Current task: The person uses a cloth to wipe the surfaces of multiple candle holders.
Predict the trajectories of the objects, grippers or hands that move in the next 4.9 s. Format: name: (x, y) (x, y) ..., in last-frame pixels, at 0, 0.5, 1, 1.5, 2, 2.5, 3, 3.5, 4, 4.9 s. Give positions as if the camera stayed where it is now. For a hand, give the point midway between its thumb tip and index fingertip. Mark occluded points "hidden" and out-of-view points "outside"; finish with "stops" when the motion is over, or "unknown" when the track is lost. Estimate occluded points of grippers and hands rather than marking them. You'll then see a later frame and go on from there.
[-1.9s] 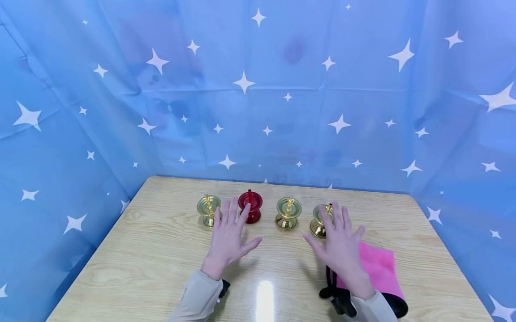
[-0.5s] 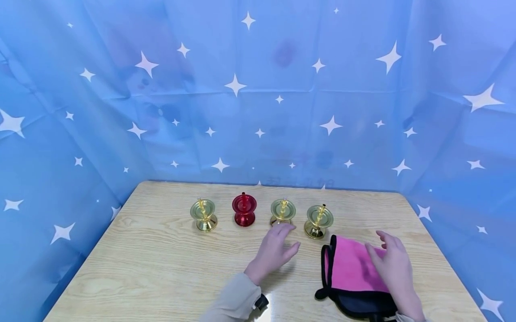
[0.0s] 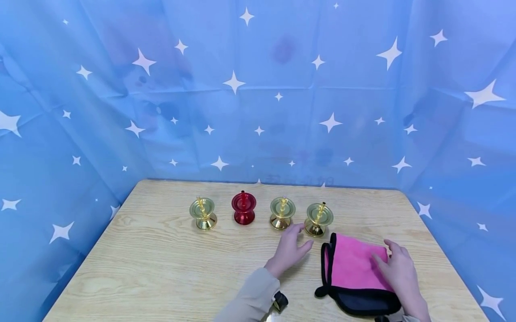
gold candle holder: (318, 219) (318, 219) (318, 218) (318, 218) (318, 219) (322, 223) (322, 224) (317, 227) stops
pink cloth with black trim: (357, 272) (357, 272) (358, 270) (358, 269) (358, 267) (361, 260) (357, 241) (338, 230) (323, 237) (326, 241)
left hand: (315, 233) (321, 229) (323, 225) (324, 227) (325, 226) (329, 229) (330, 233) (322, 238) stops
right hand: (387, 250) (389, 255) (388, 260) (389, 262) (389, 255) (388, 244) (385, 234) (364, 227) (347, 226) (337, 224)

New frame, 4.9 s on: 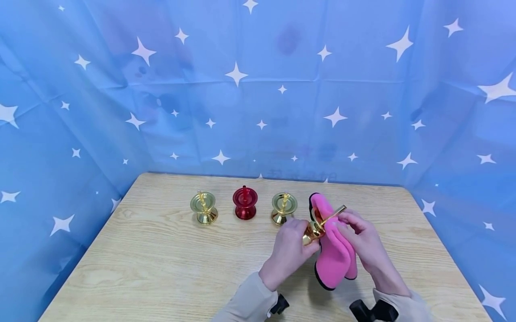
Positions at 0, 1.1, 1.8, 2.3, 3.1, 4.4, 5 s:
gold candle holder: (318, 228) (315, 228) (310, 225) (307, 223) stops
pink cloth with black trim: (334, 247) (330, 246) (334, 230) (323, 240) (320, 234) (336, 254) (330, 248)
left hand: (321, 237) (316, 238) (311, 235) (309, 232) stops
right hand: (340, 222) (338, 225) (355, 206) (335, 215) (327, 223) (334, 224) (333, 224)

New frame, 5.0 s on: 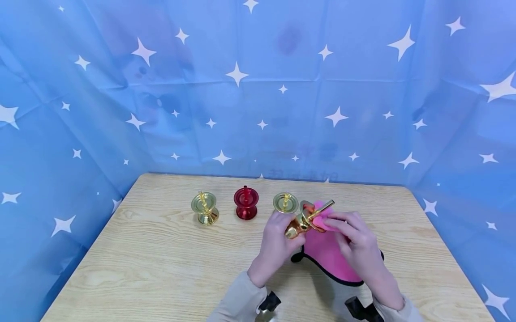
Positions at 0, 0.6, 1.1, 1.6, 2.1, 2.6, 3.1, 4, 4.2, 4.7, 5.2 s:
gold candle holder: (305, 222) (314, 230) (313, 226) (306, 222) (312, 227) (304, 214) (310, 215) (322, 211) (324, 212) (324, 214) (313, 207)
pink cloth with black trim: (331, 249) (336, 244) (331, 267) (325, 253) (323, 251) (312, 258) (315, 258) stops
left hand: (309, 228) (316, 238) (313, 230) (309, 227) (316, 233) (310, 222) (316, 232) (313, 223) (313, 224) (312, 224) (306, 218)
right hand: (335, 225) (342, 225) (336, 229) (336, 228) (340, 216) (326, 226) (332, 225) (340, 222) (340, 222) (334, 221) (330, 224)

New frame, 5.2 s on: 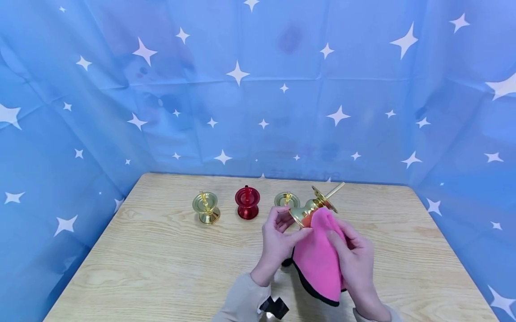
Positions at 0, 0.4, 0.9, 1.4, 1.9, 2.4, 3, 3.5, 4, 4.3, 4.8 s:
gold candle holder: (314, 207) (313, 207) (314, 207) (327, 217) (321, 210) (316, 206) (313, 205) (314, 207) (316, 215) (319, 216) (325, 219)
pink cloth with black trim: (318, 256) (318, 253) (318, 253) (320, 250) (320, 260) (324, 259) (318, 257) (318, 253) (323, 257) (328, 257) (338, 261)
left hand: (307, 218) (305, 218) (305, 218) (314, 225) (310, 221) (308, 219) (305, 217) (307, 220) (318, 223) (326, 224) (330, 227)
right hand: (332, 224) (324, 226) (331, 229) (333, 217) (327, 223) (330, 224) (329, 224) (335, 219) (337, 222) (341, 223) (352, 226)

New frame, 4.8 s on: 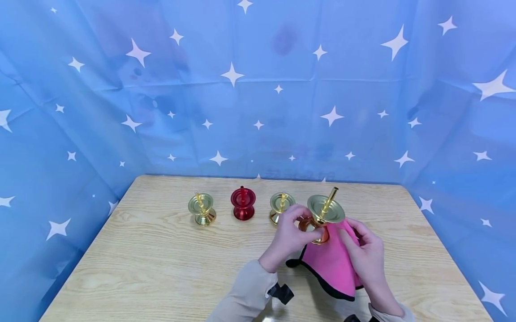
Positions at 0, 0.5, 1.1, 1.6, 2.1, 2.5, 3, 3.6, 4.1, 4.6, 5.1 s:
gold candle holder: hidden (316, 210) (325, 213) (322, 215) (323, 213) (324, 212) stops
pink cloth with black trim: (333, 259) (352, 263) (369, 269) (370, 269) (370, 269) (370, 268) (369, 269) (358, 262) (350, 260) (344, 259) (342, 259)
left hand: (325, 226) (326, 216) (334, 220) (333, 222) (335, 222) (334, 222) (332, 221) (321, 225) (293, 222) (283, 211) (288, 214)
right hand: (346, 225) (371, 230) (396, 234) (396, 235) (395, 235) (395, 235) (393, 234) (384, 230) (381, 229) (376, 232) (373, 232)

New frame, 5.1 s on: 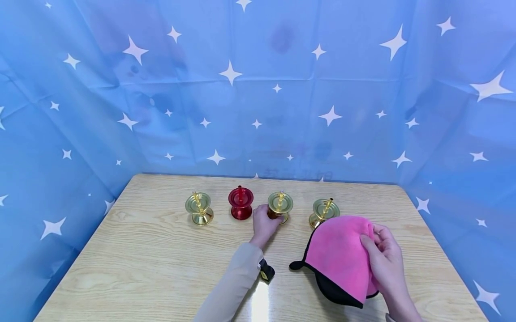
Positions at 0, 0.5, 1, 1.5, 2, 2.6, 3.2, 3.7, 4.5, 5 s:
gold candle holder: (280, 207) (280, 208) (283, 216) (291, 223) (291, 225) (294, 230) (299, 231) (300, 229) stops
pink cloth with black trim: (339, 259) (336, 259) (324, 251) (317, 241) (312, 244) (311, 245) (312, 248) (315, 245) stops
left hand: (286, 214) (286, 215) (289, 222) (294, 229) (295, 231) (297, 235) stops
right hand: (370, 232) (368, 232) (354, 228) (340, 223) (322, 223) (319, 225) (327, 224) (335, 218) (326, 220) (337, 214)

